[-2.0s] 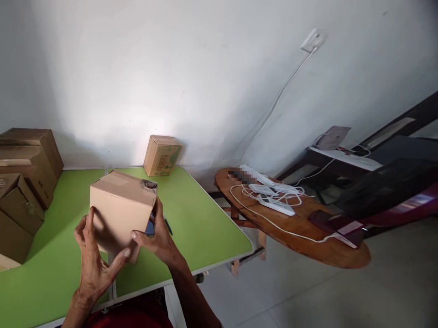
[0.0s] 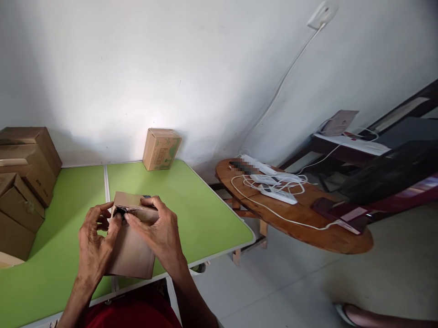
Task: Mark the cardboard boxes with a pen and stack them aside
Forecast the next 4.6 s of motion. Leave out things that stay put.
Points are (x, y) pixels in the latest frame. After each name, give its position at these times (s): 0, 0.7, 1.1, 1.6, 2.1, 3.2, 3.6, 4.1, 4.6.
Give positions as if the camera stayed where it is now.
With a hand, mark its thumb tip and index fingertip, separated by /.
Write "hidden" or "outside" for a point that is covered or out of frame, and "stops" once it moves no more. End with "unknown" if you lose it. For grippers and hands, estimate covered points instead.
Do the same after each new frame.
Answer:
plain cardboard box with a torn corner: (132, 237) (125, 237) (130, 232) (135, 227) (135, 231) (136, 231) (133, 228) (128, 225) (128, 225)
black and clear pen: (168, 212) (168, 212) (168, 212) (166, 211) (183, 208) (175, 201) (199, 194) (172, 217) (173, 220)
left hand: (118, 212)/(115, 209) (112, 205)/(109, 201) (125, 210)/(112, 194) (125, 211)/(112, 198) (125, 218)/(113, 199) (125, 219)/(112, 200) (123, 218)/(109, 199) (119, 213)/(102, 198) (118, 213)/(103, 198)
right hand: (127, 215)/(137, 207) (114, 209)/(130, 203) (120, 201)/(134, 189) (170, 216)/(170, 216) (167, 206)/(166, 209) (147, 199)/(146, 204) (184, 195)/(182, 204) (169, 221)/(171, 219) (143, 220)/(149, 212)

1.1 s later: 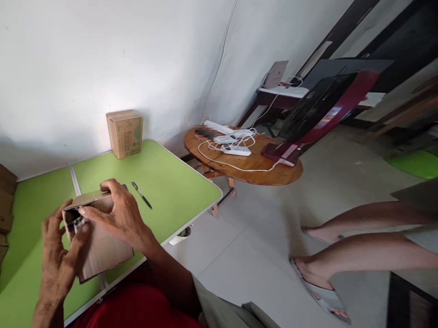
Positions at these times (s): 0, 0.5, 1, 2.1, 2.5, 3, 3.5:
plain cardboard box with a torn corner: (98, 237) (104, 229) (105, 233) (106, 232) (102, 231) (98, 229) (97, 229)
black and clear pen: (142, 195) (142, 198) (140, 197) (130, 193) (164, 175) (149, 202) (150, 205)
left hand: (83, 217)/(71, 203) (86, 218)/(74, 207) (88, 225)/(75, 207) (89, 226)/(74, 209) (86, 226)/(70, 210) (79, 223)/(63, 210) (79, 223)/(63, 211)
right hand: (76, 210)/(93, 191) (147, 202)/(147, 202) (123, 200)/(127, 202) (101, 200)/(105, 204) (151, 180)/(151, 188) (147, 207)/(148, 204) (122, 215)/(127, 204)

